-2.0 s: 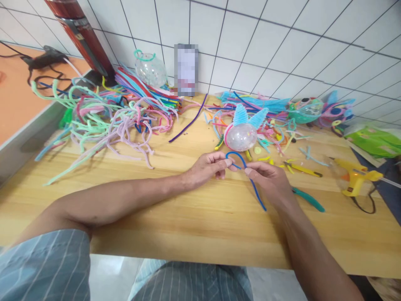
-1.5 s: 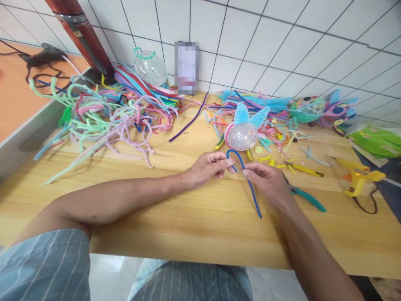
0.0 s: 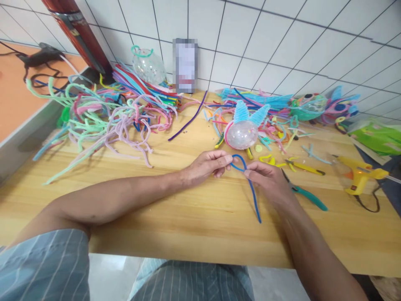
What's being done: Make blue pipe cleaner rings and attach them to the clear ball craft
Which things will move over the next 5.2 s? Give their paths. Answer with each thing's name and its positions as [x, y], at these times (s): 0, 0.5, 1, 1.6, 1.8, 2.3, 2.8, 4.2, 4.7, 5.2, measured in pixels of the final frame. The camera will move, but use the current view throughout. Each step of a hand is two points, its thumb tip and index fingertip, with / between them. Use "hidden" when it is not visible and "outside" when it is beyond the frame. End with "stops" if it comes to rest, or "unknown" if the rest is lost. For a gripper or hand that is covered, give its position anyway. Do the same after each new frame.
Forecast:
dark blue pipe cleaner: [247, 173] [244, 176] [243, 177] [242, 178] [243, 179] [243, 180] [244, 180] [233, 174] stops
left hand: [236, 157]/[236, 164] [235, 161]/[237, 160] [235, 163]/[238, 161] [236, 166]/[243, 159] [235, 163]/[245, 163] [234, 164]/[242, 162] [234, 168]/[243, 163] [239, 182]/[233, 176] [240, 180]/[234, 176] [242, 178]/[234, 177]
right hand: [243, 172]/[245, 176] [239, 175]/[242, 180] [237, 177]/[241, 182] [236, 178]/[241, 181] [237, 179]/[241, 182] [237, 179]/[242, 181] stops

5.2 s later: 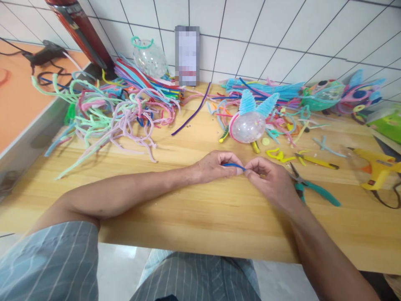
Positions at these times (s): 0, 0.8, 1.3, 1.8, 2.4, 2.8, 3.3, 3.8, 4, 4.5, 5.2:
dark blue pipe cleaner: [239, 167] [242, 171] [241, 168] [242, 169] [238, 164] [243, 159] [244, 164] [238, 171] [238, 169] [236, 168] [235, 167]
left hand: [248, 172]/[240, 171] [241, 172]/[238, 176] [239, 171]/[236, 172] [239, 171]/[236, 173] [233, 163]/[230, 170] [243, 159]/[236, 168] [247, 165]/[243, 165] [245, 159]/[235, 160] [245, 156]/[235, 158] [236, 140]/[226, 145] [234, 138]/[226, 143]
right hand: [246, 172]/[247, 174] [247, 172]/[244, 175] [248, 167]/[247, 168] [248, 167]/[246, 171] [243, 170]/[237, 169] [246, 165]/[243, 164] [243, 170]/[243, 171] [235, 173]/[234, 176] [235, 173]/[235, 179] [232, 177]/[234, 184] [233, 177]/[231, 181]

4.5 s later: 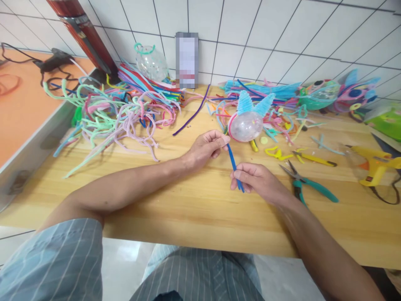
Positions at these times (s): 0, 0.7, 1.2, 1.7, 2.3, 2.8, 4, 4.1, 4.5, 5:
left hand: [234, 138]/[225, 143] [232, 137]/[225, 142] [234, 140]/[224, 142] [235, 148]/[229, 144] [234, 151]/[230, 147] [241, 161]/[235, 153] [238, 163]/[237, 157] [237, 165]/[238, 158] [237, 168]/[236, 166] [241, 170]/[236, 171]
right hand: [231, 174]/[234, 181] [232, 174]/[230, 178] [231, 175]/[230, 176] [232, 181]/[228, 177] [229, 174]/[231, 178] [229, 174]/[229, 179] [243, 165]/[239, 168] [243, 164]/[239, 163] [247, 161]/[245, 163] [250, 161]/[246, 165]

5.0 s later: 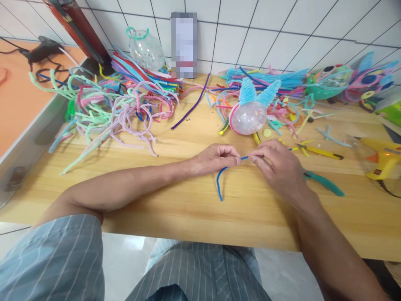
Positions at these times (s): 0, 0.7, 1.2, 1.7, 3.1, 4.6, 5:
dark blue pipe cleaner: [242, 159] [237, 159] [235, 156] [237, 164] [236, 151] [248, 152] [249, 157]
left hand: [242, 164]/[238, 165] [234, 162]/[231, 167] [231, 155]/[230, 159] [233, 146]/[231, 151] [247, 161]/[241, 166] [250, 154]/[248, 178] [249, 160]/[244, 174]
right hand: [252, 155]/[248, 159] [245, 158]/[244, 162] [240, 160]/[241, 165] [228, 167]/[231, 173] [253, 153]/[260, 134] [249, 153]/[249, 152] [250, 152]/[248, 152]

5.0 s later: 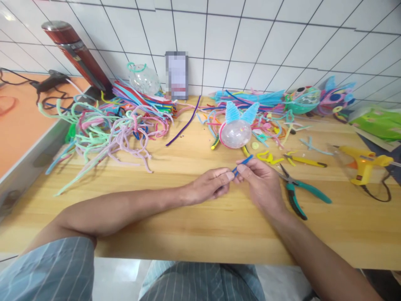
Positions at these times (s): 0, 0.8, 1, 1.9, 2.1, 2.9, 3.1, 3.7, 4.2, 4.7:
dark blue pipe cleaner: [237, 170] [233, 173] [233, 173] [236, 171] [236, 172] [224, 188] [223, 189] [226, 187] [236, 171] [237, 171]
left hand: [236, 173]/[234, 187] [237, 179]/[222, 191] [238, 179]/[224, 193] [239, 173]/[227, 192] [240, 177]/[226, 196] [233, 179]/[240, 173] [233, 180]/[239, 173] [236, 182]/[236, 174] [235, 179]/[233, 186] [238, 176]/[241, 187]
right hand: [237, 166]/[236, 166] [235, 168]/[233, 167] [238, 166]/[234, 167] [239, 167]/[234, 164] [239, 167]/[233, 165] [231, 177]/[237, 187] [230, 177]/[238, 188] [234, 171]/[239, 183] [240, 165]/[242, 176] [240, 168]/[235, 164]

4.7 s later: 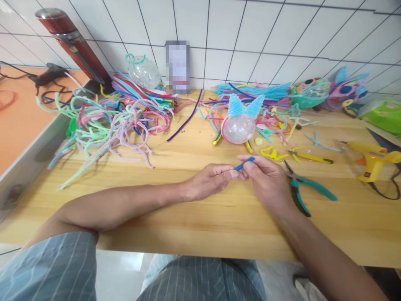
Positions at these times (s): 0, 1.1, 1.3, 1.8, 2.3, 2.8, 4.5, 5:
dark blue pipe cleaner: [240, 166] [239, 167] [239, 168] [239, 169] [239, 170] [258, 163] [255, 170] [246, 172]
left hand: [241, 172]/[243, 183] [240, 170]/[242, 181] [240, 172]/[242, 181] [240, 175]/[242, 183] [240, 175]/[242, 183] [241, 177]/[243, 187] [236, 185]/[227, 190] [242, 188]/[233, 184]
right hand: [243, 163]/[238, 159] [242, 161]/[235, 158] [243, 161]/[236, 159] [243, 161]/[242, 148] [241, 161]/[237, 153] [271, 147]/[267, 147] [266, 155]/[261, 153] [259, 156]/[252, 155]

